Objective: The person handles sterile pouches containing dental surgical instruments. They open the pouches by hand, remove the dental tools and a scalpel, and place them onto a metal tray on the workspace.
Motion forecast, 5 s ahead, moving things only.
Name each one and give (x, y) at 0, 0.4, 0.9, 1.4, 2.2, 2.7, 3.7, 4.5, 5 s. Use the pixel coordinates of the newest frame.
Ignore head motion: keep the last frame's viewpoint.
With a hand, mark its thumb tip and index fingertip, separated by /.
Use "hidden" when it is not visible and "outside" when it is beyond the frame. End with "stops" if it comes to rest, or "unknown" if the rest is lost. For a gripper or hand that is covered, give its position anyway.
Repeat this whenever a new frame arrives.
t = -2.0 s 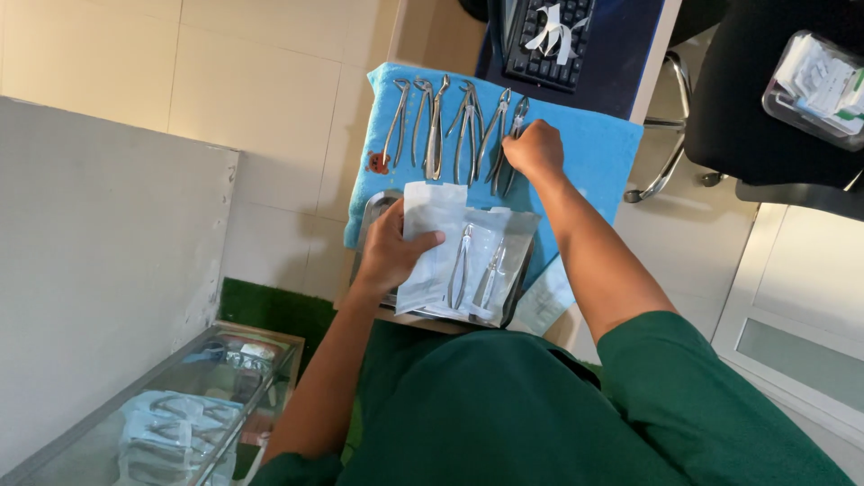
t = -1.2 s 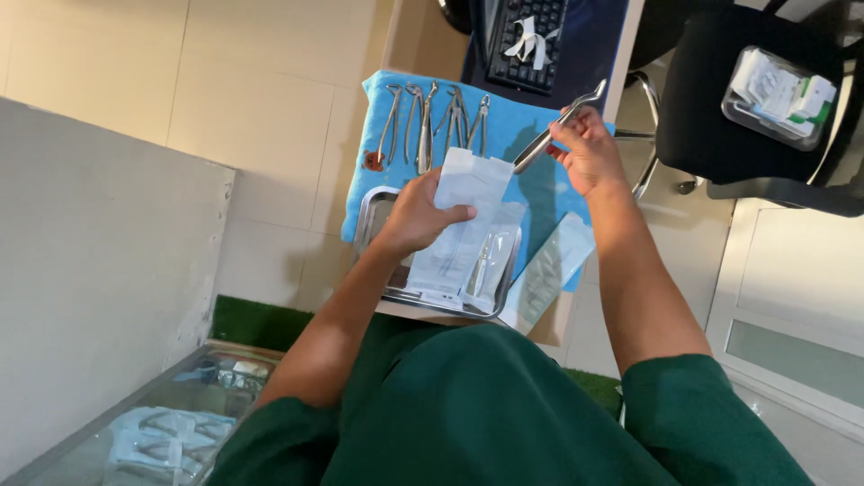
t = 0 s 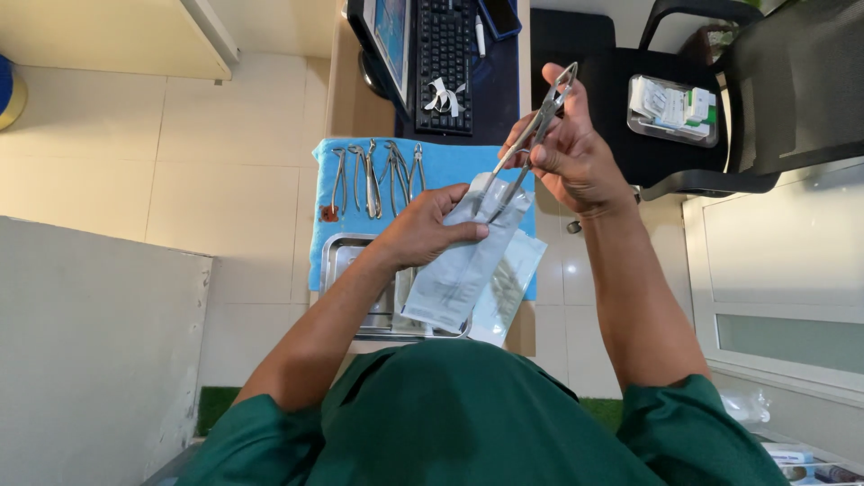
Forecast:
steel dental extraction forceps: (529, 143) (522, 144) (476, 190) (477, 189) (473, 219) (474, 225) (386, 289) (379, 290) (377, 285)
white sterilization pouch: (466, 254) (470, 257) (466, 221) (471, 204) (474, 205) (478, 215) (384, 283) (377, 285) (374, 279)
left hand: (487, 232)/(495, 207) (472, 190)/(489, 215) (462, 171)/(486, 189) (464, 170)/(482, 191) (459, 168)/(483, 186) (472, 274)/(473, 241) (391, 295)/(389, 286) (385, 284)/(373, 276) (382, 272)/(364, 271)
right hand: (535, 153)/(539, 79) (521, 157)/(557, 57) (508, 141)/(491, 119) (497, 174)/(493, 145) (499, 158)/(497, 156) (499, 176)/(489, 176) (527, 272)/(522, 280) (525, 294)/(522, 301) (519, 296)/(537, 294)

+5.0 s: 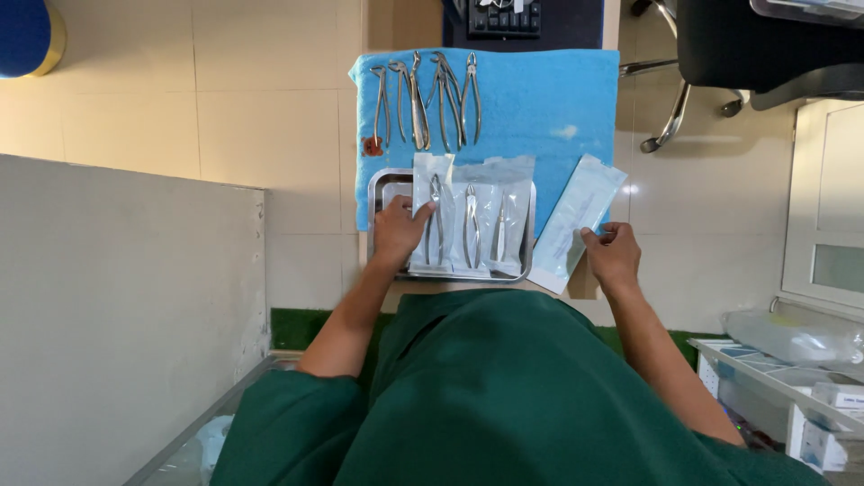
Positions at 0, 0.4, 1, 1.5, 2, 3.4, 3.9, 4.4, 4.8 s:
steel dental extraction forceps: (435, 220) (461, 198) (461, 198) (461, 198) (461, 198) hidden hidden hidden hidden
white sterilization pouch: (432, 213) (491, 169) stops
white sterilization pouch: (578, 223) (575, 220) (592, 183) (609, 76) (587, 55) (641, 71) (634, 69) (617, 65) (643, 69)
left hand: (433, 206)/(414, 205) (455, 145)/(447, 147) (511, 145)/(501, 139) (560, 170)/(558, 158) (549, 149)/(542, 146) (539, 181)/(545, 154) stops
right hand: (584, 230)/(605, 229) (576, 219)/(599, 216) (597, 183)/(604, 189) (600, 82)/(603, 90) (555, 181)/(563, 173) (570, 192)/(579, 179) (574, 189)/(579, 179) (574, 182)/(580, 171) (573, 191)/(579, 183)

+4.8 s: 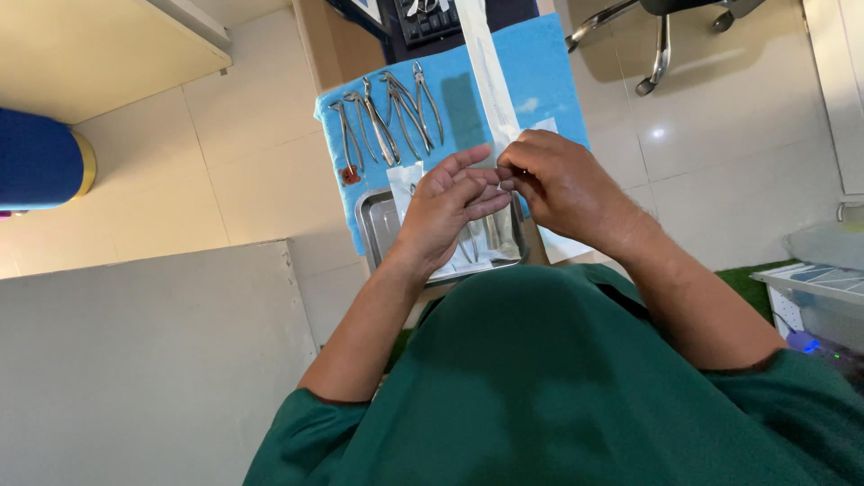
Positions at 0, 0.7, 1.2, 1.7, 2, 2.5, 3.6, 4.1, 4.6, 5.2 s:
white sterilization pouch: (489, 74) (487, 75) (473, 81) (462, 100) (452, 95) (419, 102) (443, 107) (444, 51) (483, 60) (506, 51)
white adhesive backing strip: hidden hidden hidden (524, 169) (537, 150) (524, 88) outside outside hidden hidden
left hand: (480, 178)/(487, 151) (486, 171)/(494, 167) (479, 168)/(488, 167) (463, 167)/(474, 162) (456, 170)/(465, 150) (438, 162)/(441, 140) (453, 171)/(453, 149) (456, 131)/(458, 104) (480, 145)/(476, 90) (487, 155)/(482, 94)
right hand: (509, 183)/(510, 175) (501, 200)/(499, 196) (513, 197)/(505, 193) (542, 167)/(549, 163) (553, 138)/(564, 132) (548, 65)/(557, 56) outside (513, 36)/(505, 35) (533, 163)/(522, 136) (554, 151)/(559, 147)

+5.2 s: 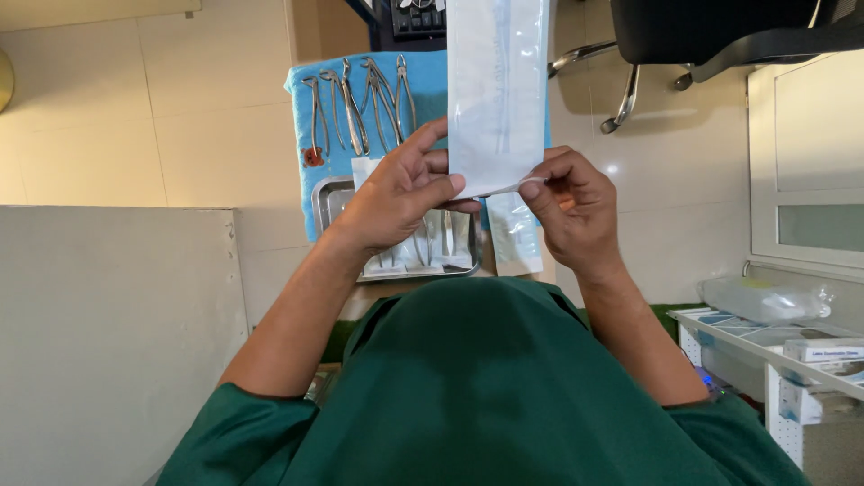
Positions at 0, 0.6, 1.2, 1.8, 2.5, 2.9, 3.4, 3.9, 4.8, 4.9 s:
white sterilization pouch: (497, 81) (497, 73) (494, 68) (493, 68) (491, 67) (468, 56) (485, 61) (490, 64) (456, 130) (422, 153)
left hand: (463, 180)/(467, 117) (446, 167)/(469, 120) (474, 183)/(472, 116) (469, 175)/(468, 114) (467, 174)/(469, 113) (458, 164)/(452, 99) (470, 175)/(468, 110) (475, 176)/(473, 112) (455, 220)/(462, 158) (438, 199)/(413, 130)
right hand: (527, 187)/(533, 184) (527, 170)/(538, 170) (525, 161)/(536, 168) (520, 159)/(534, 165) (519, 158)/(534, 164) (555, 142)/(596, 120) (495, 167)/(543, 112) (531, 161)/(556, 114) (485, 214)/(502, 149) (468, 230)/(476, 165)

